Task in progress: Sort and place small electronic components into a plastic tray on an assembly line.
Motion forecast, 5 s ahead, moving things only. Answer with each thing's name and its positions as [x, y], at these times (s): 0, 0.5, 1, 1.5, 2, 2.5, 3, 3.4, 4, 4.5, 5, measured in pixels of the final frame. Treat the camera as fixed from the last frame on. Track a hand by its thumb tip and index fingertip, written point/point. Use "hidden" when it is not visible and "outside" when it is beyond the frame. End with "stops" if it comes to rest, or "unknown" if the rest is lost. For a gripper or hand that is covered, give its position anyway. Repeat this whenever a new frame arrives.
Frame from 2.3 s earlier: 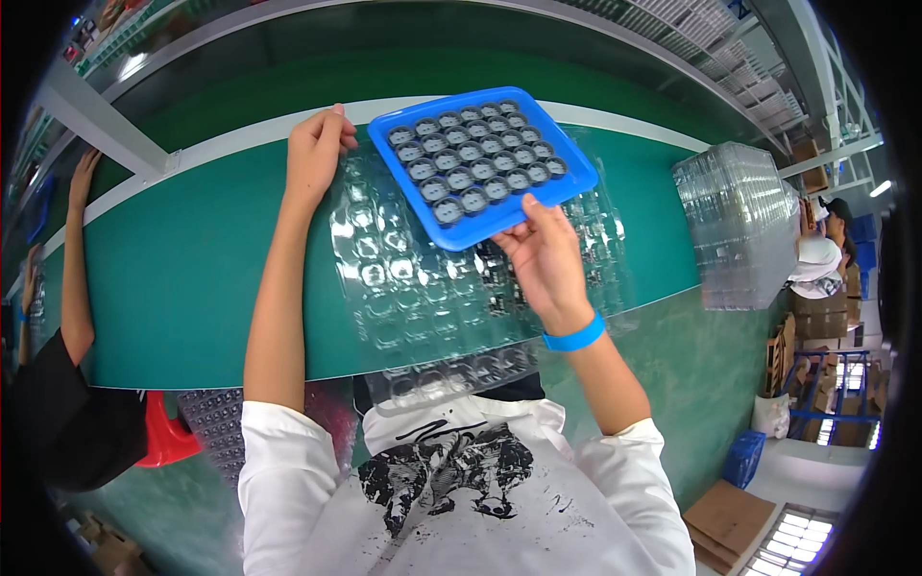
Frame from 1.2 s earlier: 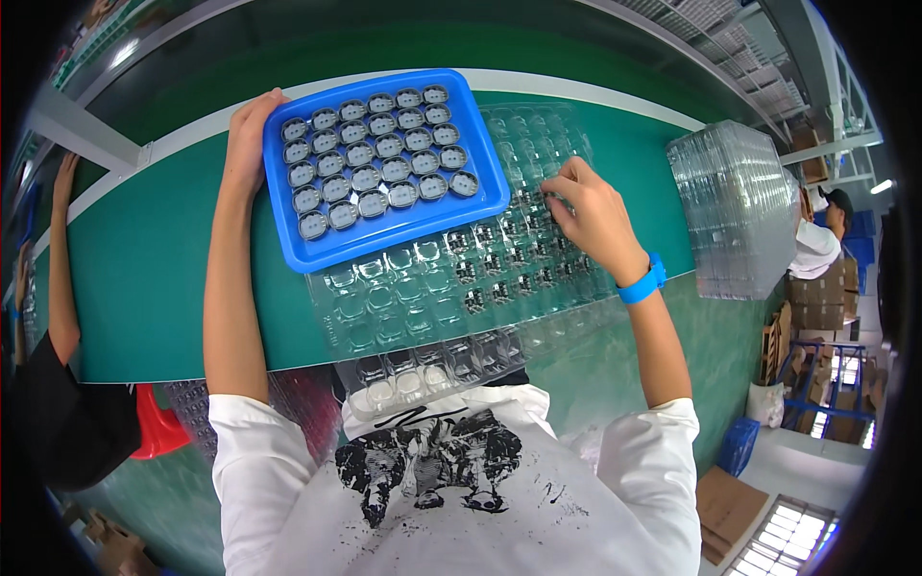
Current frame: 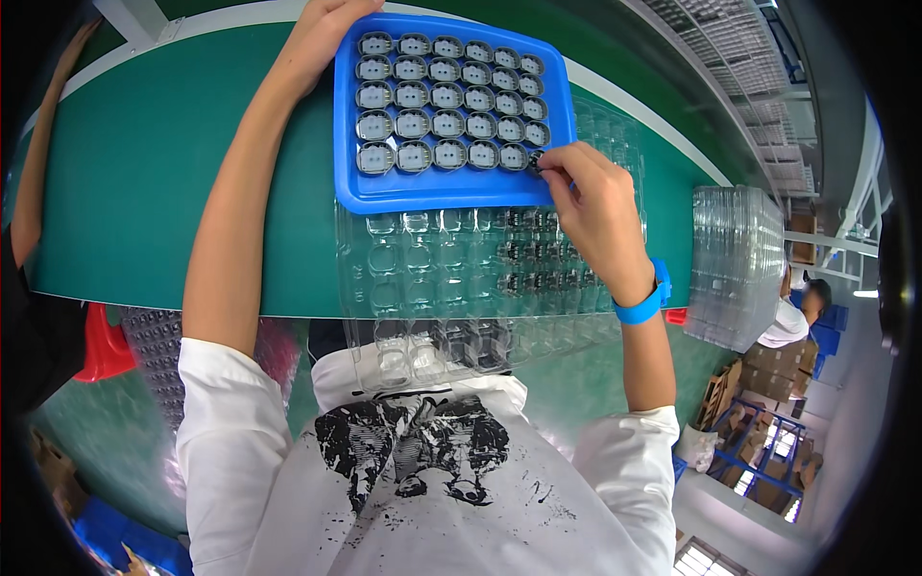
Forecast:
blue plastic tray of round housings: [452, 112] [453, 110] [463, 120] [464, 120] [464, 119] [469, 114] stops
small black circuit component: hidden hidden hidden hidden [629, 252] [593, 212] [538, 158] [531, 154] [531, 156] stops
left hand: [371, 0]/[369, 24] [366, 6]/[368, 23] [378, 12]/[381, 26] [374, 6]/[380, 19] [372, 8]/[377, 21] [382, 10]/[384, 25] [391, 11]/[393, 31] unknown
right hand: [554, 176]/[550, 165] [558, 173]/[552, 160] [563, 173]/[563, 159] [637, 274]/[635, 258] [640, 269]/[638, 261] [624, 265]/[623, 259] [565, 176]/[563, 164] [557, 173]/[554, 161] [555, 178]/[550, 164] [551, 140]/[549, 132] [548, 140]/[546, 131]

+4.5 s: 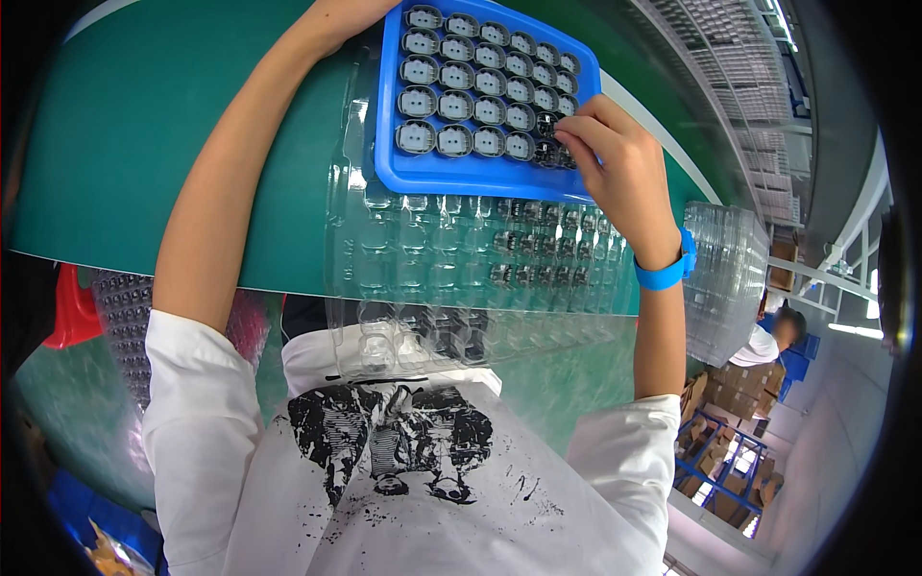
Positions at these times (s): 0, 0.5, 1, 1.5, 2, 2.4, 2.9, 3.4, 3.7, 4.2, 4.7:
small black circuit component: hidden hidden hidden [607, 273] [619, 245] [578, 126] [573, 126] [574, 127] [575, 126] [571, 130] [569, 134]
right hand: [569, 137]/[568, 128] [566, 136]/[565, 127] [638, 222]/[638, 217] [613, 287]/[614, 275] [633, 253]/[634, 248] [598, 141]/[602, 134] [590, 140]/[593, 133] [589, 142]/[594, 136] [590, 142]/[594, 136] [590, 148]/[590, 138] [592, 117]/[590, 108]

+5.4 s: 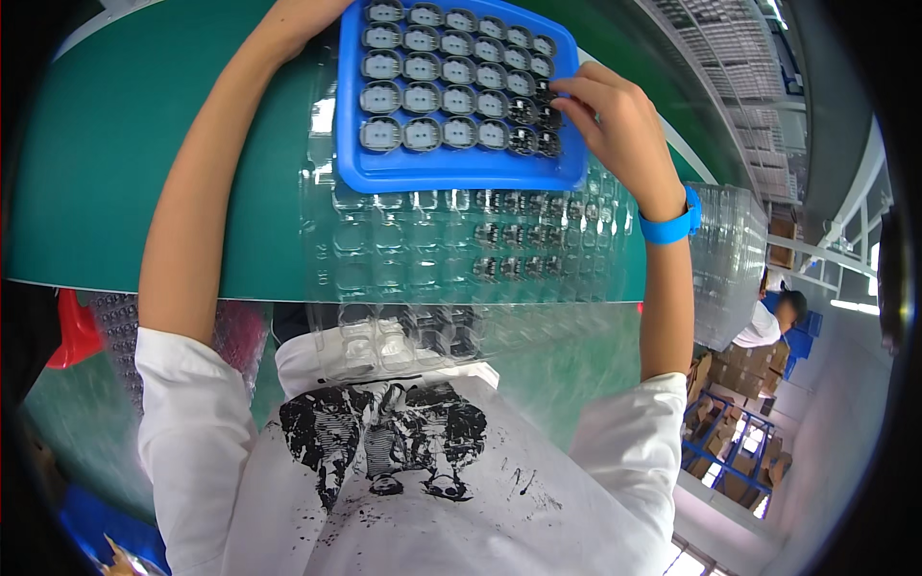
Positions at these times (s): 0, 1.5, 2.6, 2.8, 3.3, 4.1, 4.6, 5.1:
small black circuit component: hidden hidden hidden hidden hidden [558, 267] [570, 251] [584, 233]
right hand: [568, 101]/[565, 90] [568, 70]/[568, 62] [558, 49]/[557, 41] [558, 50]/[557, 42] [561, 49]/[559, 39] [569, 286]/[568, 272] [574, 255]/[576, 247] [598, 246]/[600, 238]

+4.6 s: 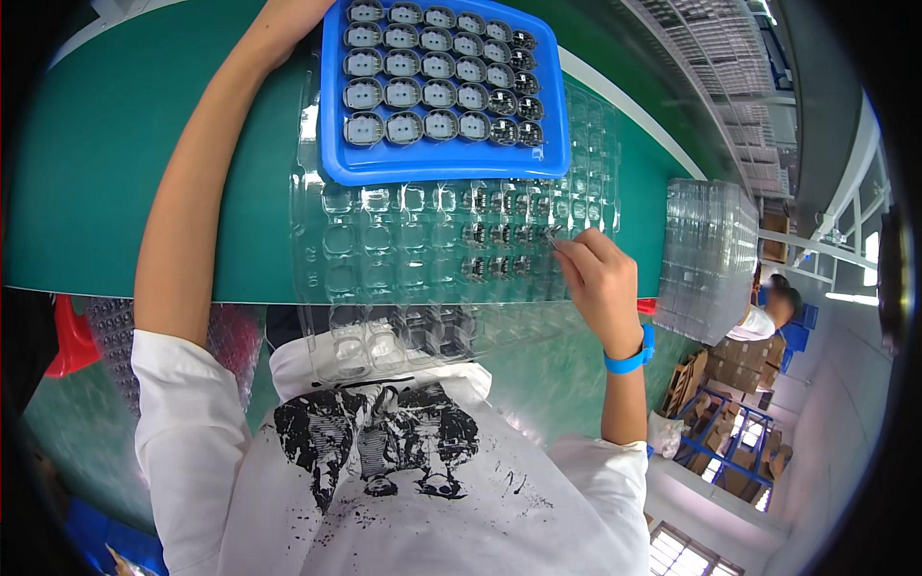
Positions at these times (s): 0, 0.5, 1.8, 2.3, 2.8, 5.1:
small black circuit component: [560, 251] [572, 232] [501, 29] stops
right hand: [565, 254]/[566, 247] [587, 245]/[589, 237] [522, 36]/[522, 31] [521, 54]/[523, 47] [515, 58]/[516, 55] [531, 80]/[527, 66]

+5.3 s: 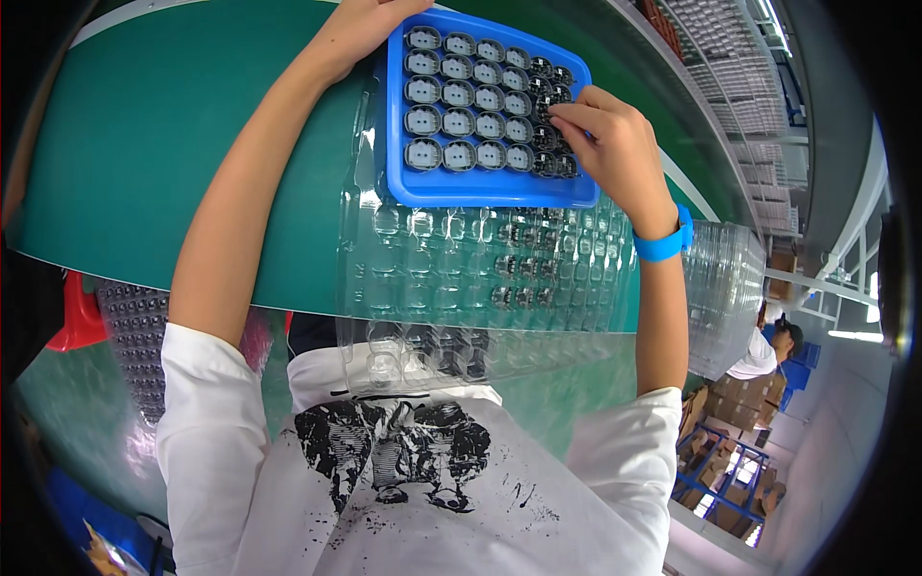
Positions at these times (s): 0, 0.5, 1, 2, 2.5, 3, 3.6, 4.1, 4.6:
small black circuit component: hidden hidden hidden hidden hidden [557, 302] [575, 239] [593, 162] [521, 77]
right hand: [562, 123]/[560, 111] [557, 124]/[554, 108] [540, 60]/[540, 53] [529, 62]/[529, 57] [607, 128]/[613, 121] [567, 314]/[569, 305] [562, 291]/[563, 281] [609, 179]/[610, 170] [539, 83]/[541, 73]

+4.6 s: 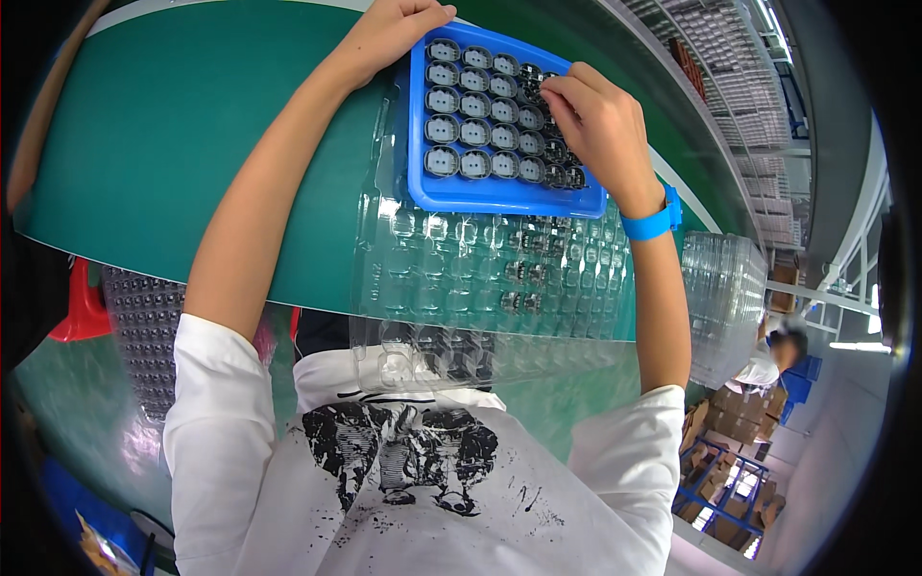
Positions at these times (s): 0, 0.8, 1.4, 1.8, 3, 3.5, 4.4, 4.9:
small black circuit component: hidden hidden hidden hidden hidden hidden [598, 218] [537, 139]
right hand: [550, 95]/[552, 86] [547, 102]/[546, 91] [555, 128]/[556, 119] [547, 127]/[548, 117] [543, 128]/[543, 121] [607, 217]/[608, 207] [612, 234]/[610, 225] [554, 152]/[553, 140]

